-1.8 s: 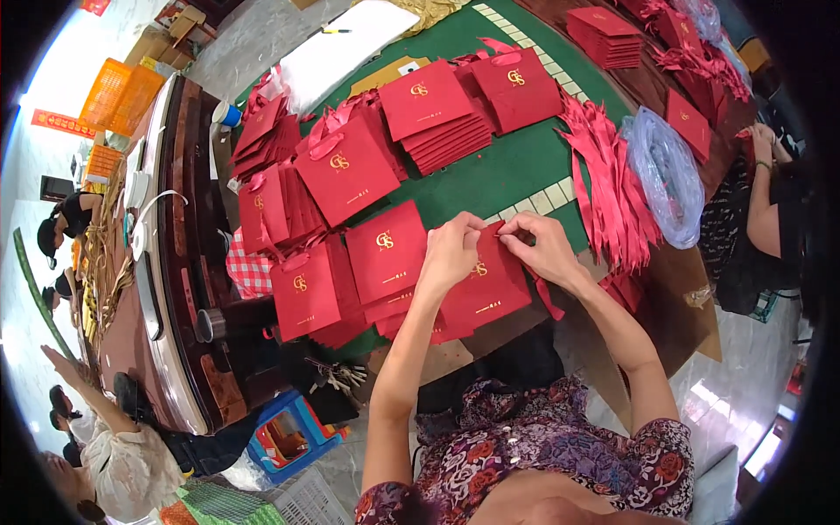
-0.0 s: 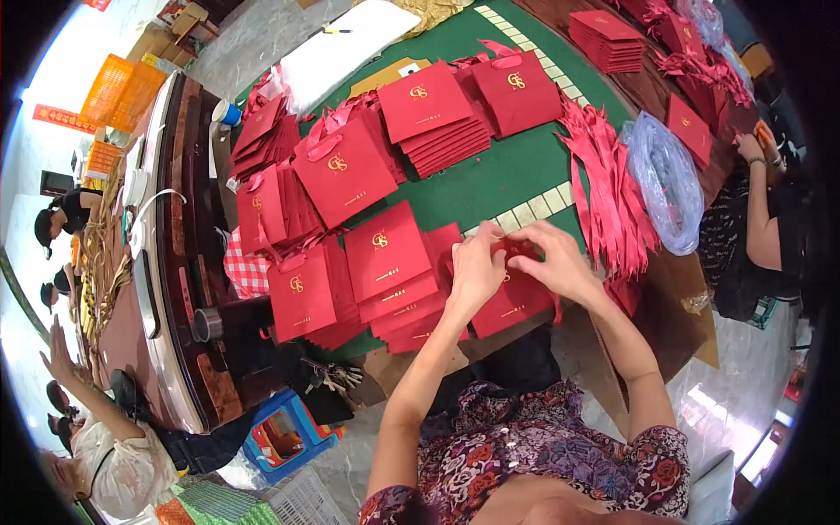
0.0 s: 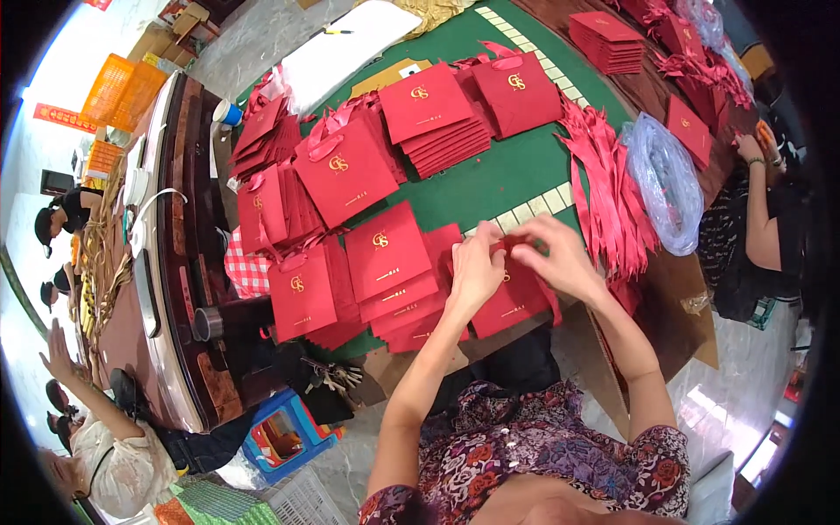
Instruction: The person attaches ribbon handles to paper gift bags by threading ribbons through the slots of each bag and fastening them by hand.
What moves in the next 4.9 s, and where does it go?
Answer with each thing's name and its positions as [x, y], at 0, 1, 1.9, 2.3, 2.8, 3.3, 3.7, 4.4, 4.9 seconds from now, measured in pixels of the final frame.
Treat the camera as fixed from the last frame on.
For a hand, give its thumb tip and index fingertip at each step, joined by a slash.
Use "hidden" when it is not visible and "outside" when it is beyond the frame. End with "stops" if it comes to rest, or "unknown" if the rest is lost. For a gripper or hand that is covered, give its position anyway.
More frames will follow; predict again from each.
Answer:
red paper gift bag with gold logo: [509, 291] [513, 288] [500, 273] [500, 273] [496, 274] [507, 284] [510, 286] [527, 286] [536, 282]
red satin ribbon: [549, 291] [537, 281] [552, 287] [532, 271] [514, 252] [490, 259] [493, 264] [503, 268] [514, 259]
left hand: [500, 249]/[501, 235] [515, 251]/[513, 242] [515, 304]/[516, 288] [489, 296]/[490, 288] [480, 289]/[483, 283] [464, 270]/[463, 258] [476, 284]/[472, 262] [478, 277]/[484, 265] [490, 280]/[496, 264]
right hand: [520, 244]/[521, 233] [516, 204]/[517, 209] [544, 315]/[541, 317] [522, 297]/[529, 294] [497, 285]/[495, 272] [492, 267]/[490, 257] [498, 271]/[497, 262] [504, 282]/[507, 274] [504, 282]/[507, 273]

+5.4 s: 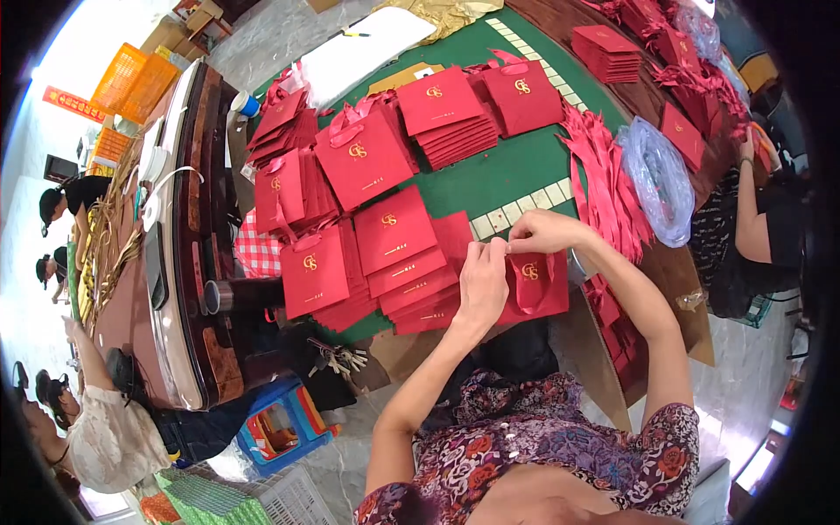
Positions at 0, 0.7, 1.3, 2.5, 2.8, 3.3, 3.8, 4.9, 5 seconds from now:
red paper gift bag with gold logo: [529, 282] [530, 281] [530, 280] [537, 277] [534, 264] [523, 296] [519, 244] [523, 289] [522, 289]
red satin ribbon: [528, 299] [526, 282] [526, 279] [531, 276] [541, 260] [530, 223] [529, 199] [510, 224] [509, 224]
red satin ribbon: hidden hidden hidden hidden hidden hidden [579, 201] [578, 228] [576, 228]
left hand: [497, 262]/[502, 249] [496, 241]/[490, 238] [503, 236]/[493, 236] [516, 236]/[508, 235] [514, 254]/[495, 231] [509, 300]/[500, 268] [509, 282]/[516, 246] [515, 258]/[513, 247] [513, 257]/[514, 248]
right hand: [510, 249]/[519, 248] [527, 204]/[541, 203] [545, 221]/[546, 216] [522, 230]/[519, 228] [543, 208]/[540, 209] [533, 193]/[531, 190] [595, 250]/[592, 247] [541, 268]/[545, 263] [538, 267]/[543, 262]

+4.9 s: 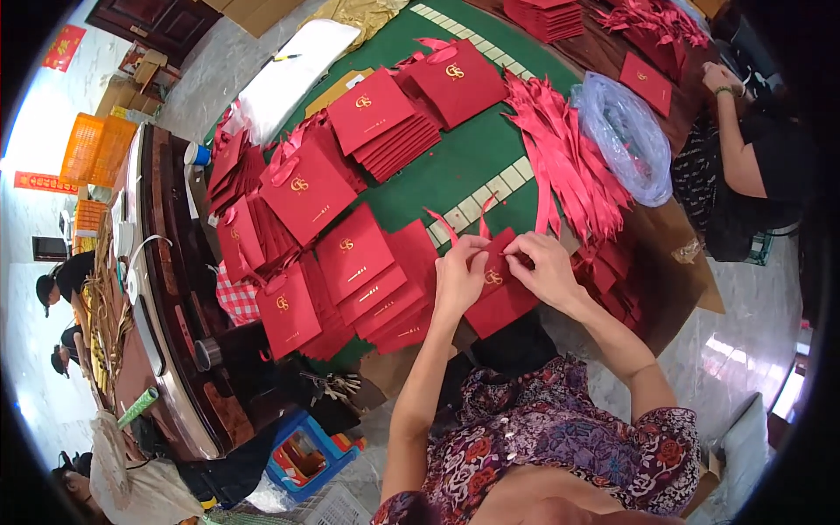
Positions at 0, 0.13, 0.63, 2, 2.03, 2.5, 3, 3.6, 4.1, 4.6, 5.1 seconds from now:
red satin ribbon: [543, 210] [541, 210] [539, 209] [542, 199] [543, 197] [520, 224] [520, 224] [520, 224] [520, 224] [528, 211] [532, 210]
left hand: [484, 253]/[479, 243] [481, 254]/[481, 244] [486, 258]/[488, 246] [488, 259]/[474, 252] [488, 259]/[474, 253] [452, 351]/[448, 343] [382, 485]/[388, 485] [431, 449]/[433, 448] [440, 387]/[437, 384] [488, 255]/[468, 230] [490, 263]/[486, 250]
right hand: [511, 260]/[516, 254] [508, 259]/[513, 254] [508, 258]/[515, 251] [485, 241]/[487, 238] [486, 239]/[486, 237] [563, 364]/[564, 362] [489, 311]/[485, 293] [522, 335]/[518, 328] [568, 301]/[566, 297] [482, 222]/[486, 216] [493, 243]/[493, 242]

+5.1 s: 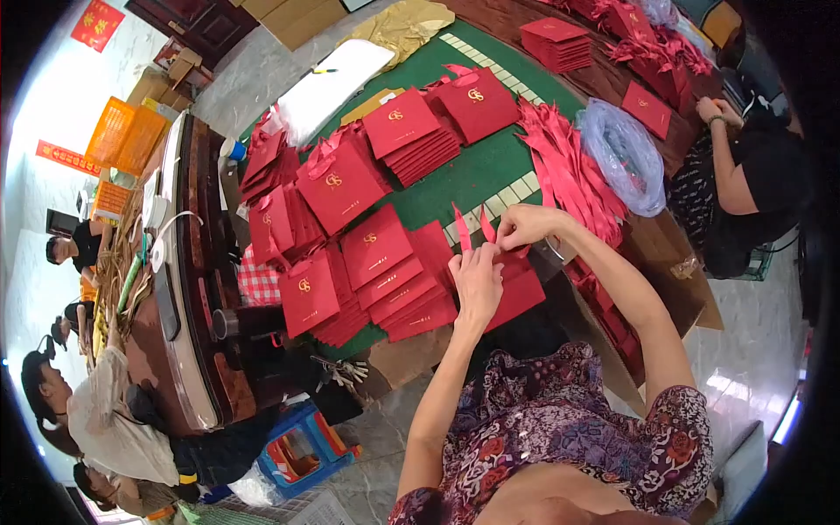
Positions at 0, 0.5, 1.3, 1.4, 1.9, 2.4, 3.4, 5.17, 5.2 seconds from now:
red paper gift bag with gold logo: [505, 286] [500, 285] [484, 266] [484, 266] [484, 266] [496, 275] [507, 272] [518, 284] [517, 283]
red satin ribbon: [474, 227] [472, 225] [458, 221] [458, 221] [458, 221] [461, 223] [464, 224] [474, 226] [472, 224]
red satin ribbon: [538, 217] [540, 208] [499, 260] [500, 271] [493, 251] [496, 247] [502, 243] [517, 280] [516, 278]
left hand: [499, 264]/[495, 251] [495, 256]/[487, 252] [522, 285]/[522, 272] [505, 283]/[504, 278] [495, 284]/[492, 273] [460, 272]/[453, 256] [465, 270]/[466, 261] [480, 253]/[473, 257] [482, 252]/[475, 255]
right hand: [502, 247]/[502, 247] [487, 229]/[490, 233] [529, 290]/[534, 283] [534, 288]/[538, 282] [515, 282]/[507, 269] [476, 273]/[478, 267] [476, 272]/[485, 266] [494, 241]/[499, 237] [494, 240]/[498, 237]

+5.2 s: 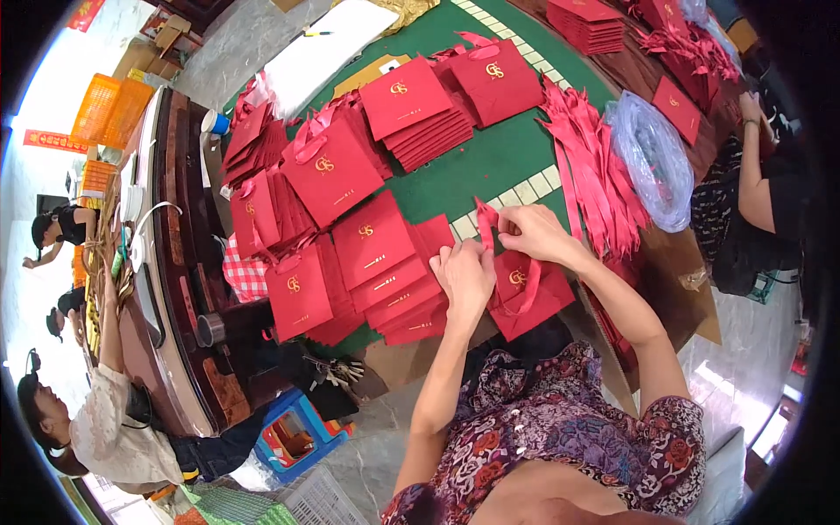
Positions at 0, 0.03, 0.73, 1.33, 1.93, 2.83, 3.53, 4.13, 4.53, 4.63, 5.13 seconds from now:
red paper gift bag with gold logo: [528, 289] [527, 288] [508, 266] [505, 242] [509, 88] [506, 104] stops
red paper gift bag with gold logo: [373, 240] [373, 240] [373, 240] [373, 240] [373, 240] [438, 249] [463, 258] [492, 278] [500, 284] stops
red satin ribbon: [486, 223] [484, 221] [502, 204] [509, 159] [484, 45] [469, 47] stops
red satin ribbon: [529, 289] [529, 288] [527, 272] [532, 179] [499, 52] [494, 67] stops
red satin ribbon: hidden hidden hidden hidden [572, 191] [582, 224] [581, 225] [582, 231] [580, 228] [581, 228] [555, 257]
left hand: [489, 250]/[481, 254] [491, 249]/[483, 253] [493, 252]/[469, 227] [491, 255]/[474, 223] [502, 102]/[467, 85] [491, 273]/[476, 246] [464, 233]/[445, 214] [493, 248]/[491, 237] [498, 250]/[496, 241] [504, 249]/[497, 241] [519, 254]/[515, 249]
right hand: [506, 238]/[511, 234] [505, 238]/[510, 234] [514, 213]/[508, 214] [521, 147]/[515, 144] [556, 146]/[559, 140] [512, 256]/[515, 244] [509, 239]/[509, 231] [508, 244]/[515, 239] [510, 251]/[515, 241] [515, 251]/[518, 240] [522, 244]/[525, 241]

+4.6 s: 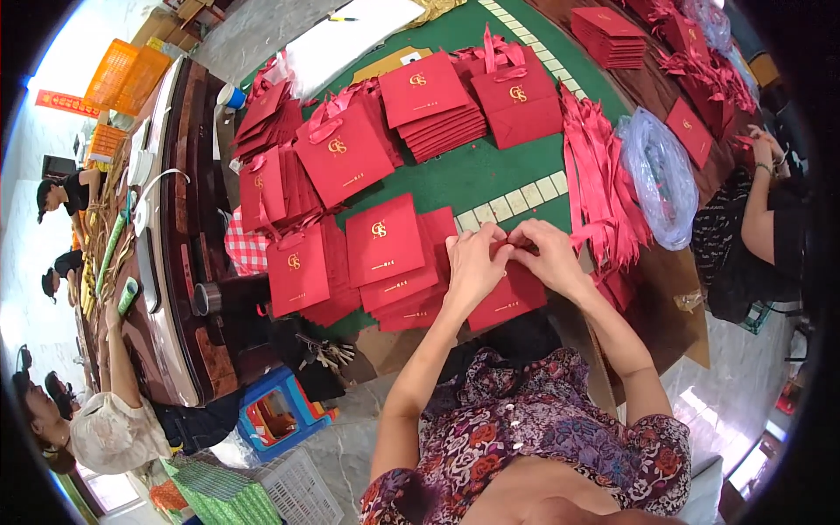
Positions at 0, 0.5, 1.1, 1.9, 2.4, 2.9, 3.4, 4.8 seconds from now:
red paper gift bag with gold logo: [501, 282] [502, 279] [500, 268] [493, 258] [492, 262] [497, 263] [499, 264] [515, 273]
red satin ribbon: [583, 234] [554, 260] [523, 234] [495, 247] [481, 256] [485, 259] [490, 254] [519, 288]
left hand: [505, 246]/[499, 238] [519, 253]/[516, 247] [499, 234]/[489, 227] [495, 268]/[493, 268] [454, 252]/[450, 226] [462, 254]/[460, 237] [462, 253]/[465, 244] [489, 257]/[487, 246]
right hand: [516, 250]/[520, 239] [524, 244]/[526, 241] [531, 228]/[535, 227] [518, 255]/[525, 249] [495, 245]/[486, 229] [485, 254]/[483, 243] [480, 255]/[486, 251] [495, 238]/[499, 238]

